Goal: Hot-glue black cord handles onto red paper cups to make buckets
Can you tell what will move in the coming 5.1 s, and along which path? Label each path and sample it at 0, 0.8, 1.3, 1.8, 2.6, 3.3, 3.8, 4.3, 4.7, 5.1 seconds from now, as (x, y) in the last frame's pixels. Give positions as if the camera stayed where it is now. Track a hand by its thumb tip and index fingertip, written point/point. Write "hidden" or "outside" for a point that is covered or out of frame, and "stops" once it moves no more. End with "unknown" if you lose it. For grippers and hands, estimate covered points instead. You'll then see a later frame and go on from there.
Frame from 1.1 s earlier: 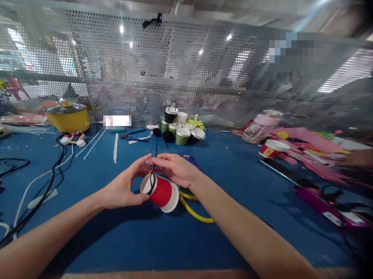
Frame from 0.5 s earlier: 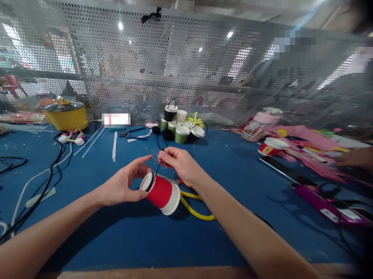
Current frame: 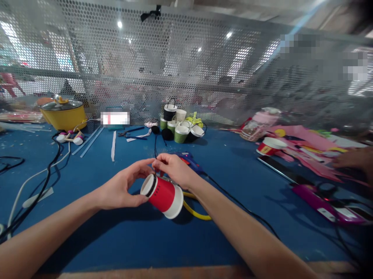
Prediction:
red paper cup: (163, 195) (161, 198) (156, 202) (156, 193) (152, 197) (155, 196) (153, 197) (161, 199) (165, 206) (164, 199)
black cord: (155, 170) (156, 160) (155, 161) (157, 160) (152, 164) (155, 163) (153, 164) (154, 174) (148, 170) (151, 180)
left hand: (149, 197)/(156, 160) (152, 203)/(155, 162) (154, 207)/(155, 165) (154, 198)/(154, 161) (146, 189)/(151, 163) (148, 196)/(152, 165) (149, 191)/(151, 168) (149, 195)/(153, 163) (151, 203)/(161, 181) (150, 197)/(159, 175)
right hand: (151, 162)/(156, 168) (154, 161)/(159, 170) (153, 166)/(154, 172) (155, 163)/(159, 172) (150, 171)/(150, 174) (153, 168)/(153, 172) (150, 171)/(151, 173) (153, 161)/(156, 167) (144, 157)/(148, 161) (192, 158)/(192, 159)

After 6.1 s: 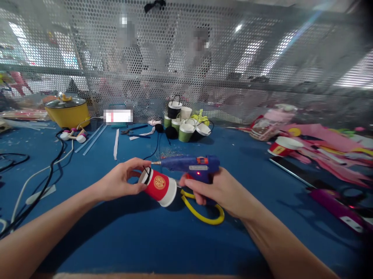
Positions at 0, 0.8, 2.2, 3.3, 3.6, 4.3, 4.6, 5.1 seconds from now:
blue hot glue gun: (194, 167) (188, 182) (190, 178) (189, 175) (189, 182) (190, 179) (190, 175) (194, 153)
right hand: (183, 180)/(185, 186) (180, 189)/(186, 194) (183, 185)/(184, 189) (183, 184)/(184, 187) (183, 189)/(188, 195) (183, 187)/(184, 191) (182, 183)/(180, 186) (187, 165)/(194, 170)

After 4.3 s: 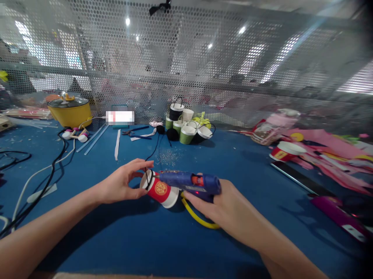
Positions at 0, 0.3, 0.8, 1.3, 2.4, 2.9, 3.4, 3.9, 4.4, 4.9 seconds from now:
red paper cup: (161, 189) (161, 190) (161, 189) (160, 186) (166, 198) (169, 202) (169, 203) (169, 199) stops
blue hot glue gun: (192, 183) (191, 179) (196, 157) (183, 156) (189, 163) stops
black cord: (147, 172) (148, 173) (147, 172) (146, 170) (164, 167) (164, 169) (162, 168) (164, 164) stops
left hand: (147, 191)/(157, 164) (146, 193)/(158, 164) (147, 191)/(156, 162) (146, 190)/(156, 160) (151, 198)/(156, 160) (153, 202)/(161, 165) (153, 201)/(162, 169) (151, 191)/(152, 188) (149, 190)/(150, 190) (148, 185)/(151, 185)
right hand: (184, 190)/(185, 194) (183, 186)/(181, 189) (189, 168)/(195, 174) (182, 157)/(185, 160) (158, 171)/(163, 174) (159, 172)/(163, 178) (161, 172)/(166, 181) stops

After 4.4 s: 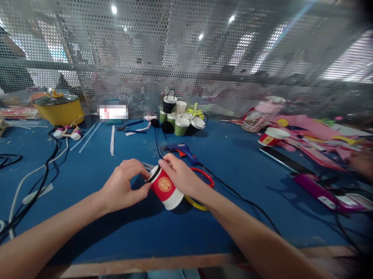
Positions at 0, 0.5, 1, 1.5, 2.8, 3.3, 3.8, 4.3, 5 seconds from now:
red paper cup: (166, 187) (166, 188) (164, 188) (160, 187) (161, 190) (170, 195) (172, 194) (168, 189) (159, 177)
blue hot glue gun: (182, 150) (182, 150) (182, 150) (182, 150) (182, 150) (182, 150) (179, 148) (193, 137) (189, 169)
black cord: (160, 156) (159, 156) (161, 155) (158, 158) (156, 160) (156, 164) (147, 164) (146, 162) (139, 156)
left hand: (147, 181)/(148, 181) (145, 176)/(149, 176) (147, 165)/(145, 169) (155, 179)/(154, 164) (155, 182)/(156, 172) (160, 190)/(163, 172) (160, 188)/(151, 143) (157, 186)/(148, 143) (150, 172)/(138, 135)
right hand: (159, 160)/(165, 167) (158, 161)/(164, 169) (159, 160)/(164, 167) (156, 166)/(158, 170) (155, 168)/(159, 173) (150, 152)/(152, 155) (181, 146)/(183, 149) (192, 149)/(193, 147) (183, 178)/(188, 185)

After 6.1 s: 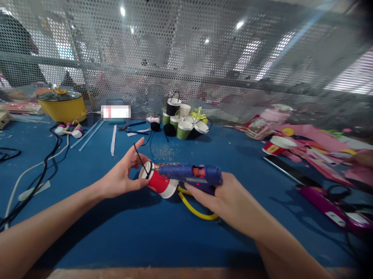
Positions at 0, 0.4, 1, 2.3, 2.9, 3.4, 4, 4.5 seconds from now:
red paper cup: (159, 181) (160, 182) (158, 184) (159, 183) (162, 181) (162, 180) (161, 187) (166, 191)
blue hot glue gun: (192, 174) (194, 174) (192, 183) (194, 184) (195, 170) (193, 142) (188, 155) (188, 155)
black cord: (141, 159) (142, 160) (142, 159) (141, 159) (141, 160) (141, 160) (142, 159) (164, 158)
left hand: (149, 180)/(142, 137) (149, 183)/(146, 139) (151, 180)/(143, 138) (150, 183)/(145, 140) (150, 185)/(147, 140) (150, 182)/(146, 139) (151, 185)/(147, 142) (152, 190)/(151, 144)
right hand: (185, 183)/(186, 188) (186, 183)/(187, 189) (185, 189)/(187, 196) (185, 190)/(190, 197) (186, 179)/(186, 184) (188, 149)/(193, 158) (147, 164)/(152, 170) (158, 164)/(166, 169)

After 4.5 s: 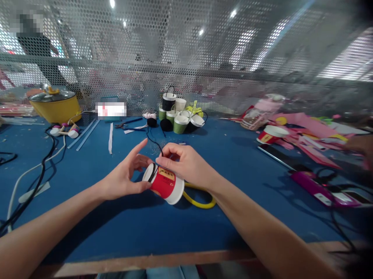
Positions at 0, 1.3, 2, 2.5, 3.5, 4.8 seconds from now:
red paper cup: (164, 184) (167, 189) (158, 187) (160, 186) (158, 188) (171, 195)
blue hot glue gun: (182, 144) (182, 144) (182, 144) (182, 144) (182, 144) (173, 146)
black cord: (160, 153) (157, 153) (155, 157) (156, 156) (154, 159) (155, 163)
left hand: (151, 184)/(148, 140) (152, 189)/(153, 144) (159, 180)/(151, 154) (159, 185)/(152, 151) (151, 176)/(153, 154) (159, 189)/(160, 170)
right hand: (155, 158)/(163, 162) (157, 160)/(162, 168) (154, 164)/(156, 168) (155, 162)/(158, 168) (153, 165)/(158, 171) (179, 145)/(180, 149)

